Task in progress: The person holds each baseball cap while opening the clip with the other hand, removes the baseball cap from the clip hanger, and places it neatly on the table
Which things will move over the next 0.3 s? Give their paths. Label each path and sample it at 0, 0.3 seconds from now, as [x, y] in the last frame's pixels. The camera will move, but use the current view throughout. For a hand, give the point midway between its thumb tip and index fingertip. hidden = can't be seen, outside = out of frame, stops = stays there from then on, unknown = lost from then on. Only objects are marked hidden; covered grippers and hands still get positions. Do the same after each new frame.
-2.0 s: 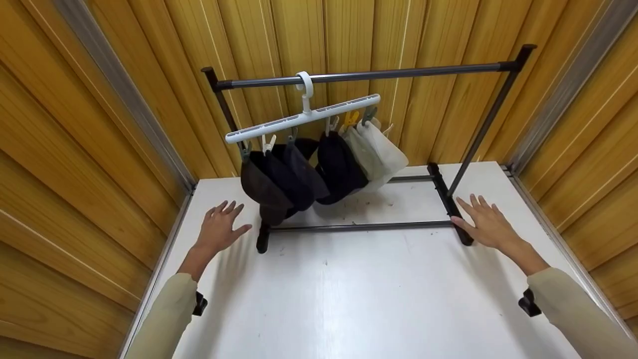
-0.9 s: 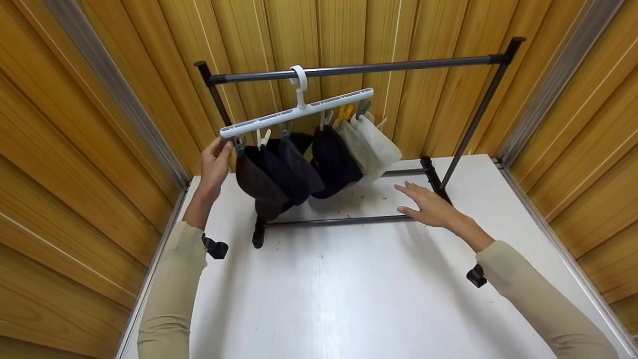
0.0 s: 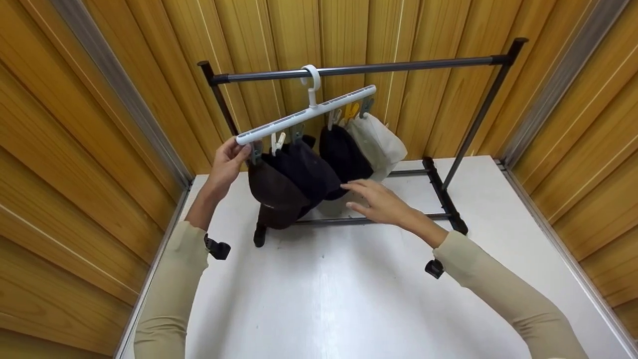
left hand: [257, 144] [270, 146]
right hand: [351, 199] [338, 190]

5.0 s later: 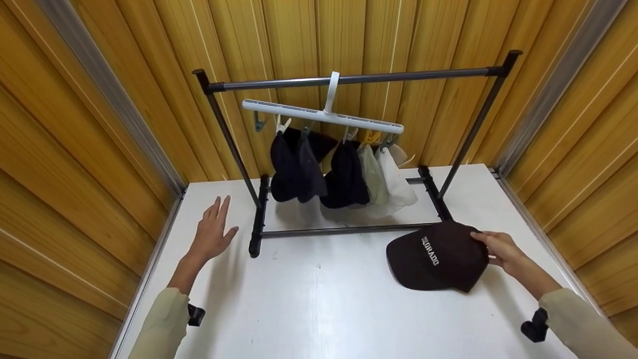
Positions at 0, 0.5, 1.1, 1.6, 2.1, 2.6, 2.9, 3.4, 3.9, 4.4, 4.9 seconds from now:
navy baseball cap with white R: [285, 169] [285, 169] [285, 169] [285, 169] [285, 169] [285, 169] [285, 169] [285, 169] [285, 169] [285, 169] [301, 205]
left hand: [238, 216] [244, 217] [252, 222] [258, 211] [277, 166] [288, 118] [291, 116] [288, 127] [286, 130] [300, 139] [303, 140]
right hand: [473, 238] [479, 237] [491, 235] [493, 224] [457, 222] [430, 228] [426, 229] [404, 223] [370, 211] [334, 176] [315, 176]

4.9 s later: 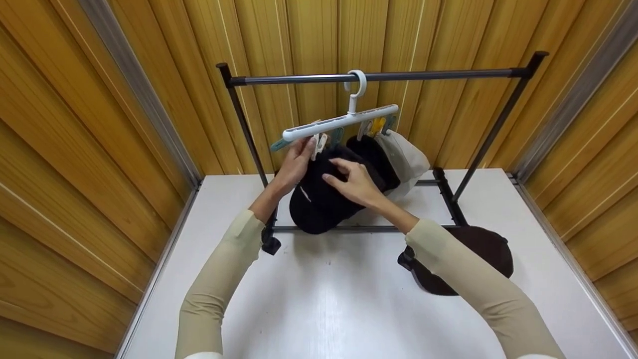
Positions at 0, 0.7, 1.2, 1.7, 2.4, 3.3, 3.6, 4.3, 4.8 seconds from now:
navy baseball cap with white R: [319, 196] [329, 207] [340, 227] [362, 237] [413, 243] [412, 252] [412, 253] [425, 258] [433, 260]
left hand: [320, 135] [319, 132] [318, 134] [315, 143] [289, 179] [275, 209] [276, 213] [273, 219] unknown
right hand: [331, 172] [329, 177] [334, 195] [361, 200] [415, 205] [427, 231] [431, 236] [447, 239] [463, 244]

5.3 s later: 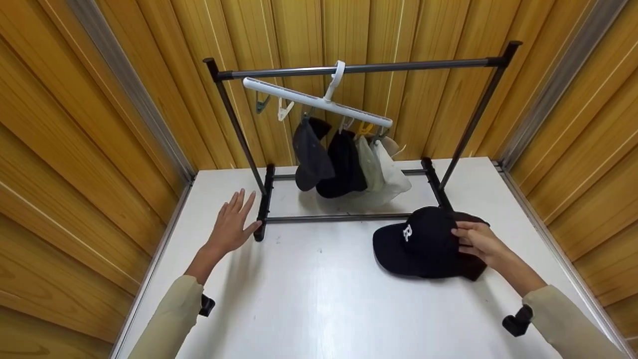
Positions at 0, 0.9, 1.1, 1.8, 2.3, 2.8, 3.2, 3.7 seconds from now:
gray Colorado baseball cap: [312, 156] [312, 156] [312, 156] [312, 156] [312, 156] [314, 168] [316, 172] [321, 178]
left hand: [262, 211] [270, 202] [279, 194] [303, 140] [309, 117] [313, 115] [316, 119] [316, 120]
right hand: [453, 231] [463, 216] [459, 204] [397, 182] [355, 173] [337, 158] [330, 154] [326, 162]

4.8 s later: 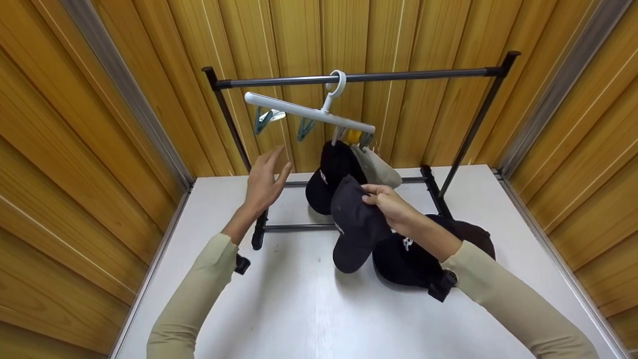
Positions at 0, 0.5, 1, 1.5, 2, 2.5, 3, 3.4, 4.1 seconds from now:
gray Colorado baseball cap: [357, 223] [371, 233] [384, 239] [382, 245] [385, 251] [388, 254] stops
left hand: [293, 158] [268, 205] [265, 216] unknown
right hand: [363, 198] [378, 208] [396, 222] [407, 228] [421, 237] [427, 241] [435, 219] [434, 208] [411, 207]

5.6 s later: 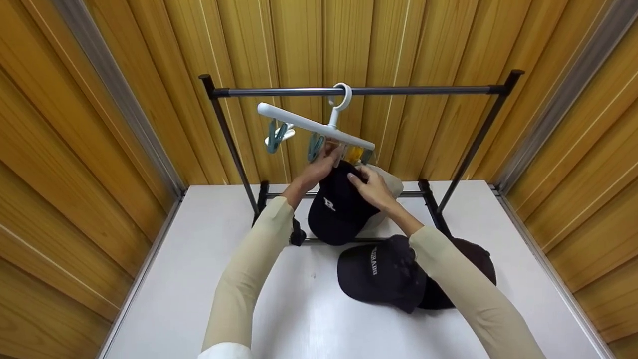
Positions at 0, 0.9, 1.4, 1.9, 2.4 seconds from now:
black baseball cap with white logo: [338, 203] [339, 224] [342, 231] [356, 244] [365, 251]
left hand: [347, 147] [345, 148] [337, 151] [292, 187] [252, 213]
right hand: [353, 176] [339, 190] [345, 197] [363, 210] [372, 214]

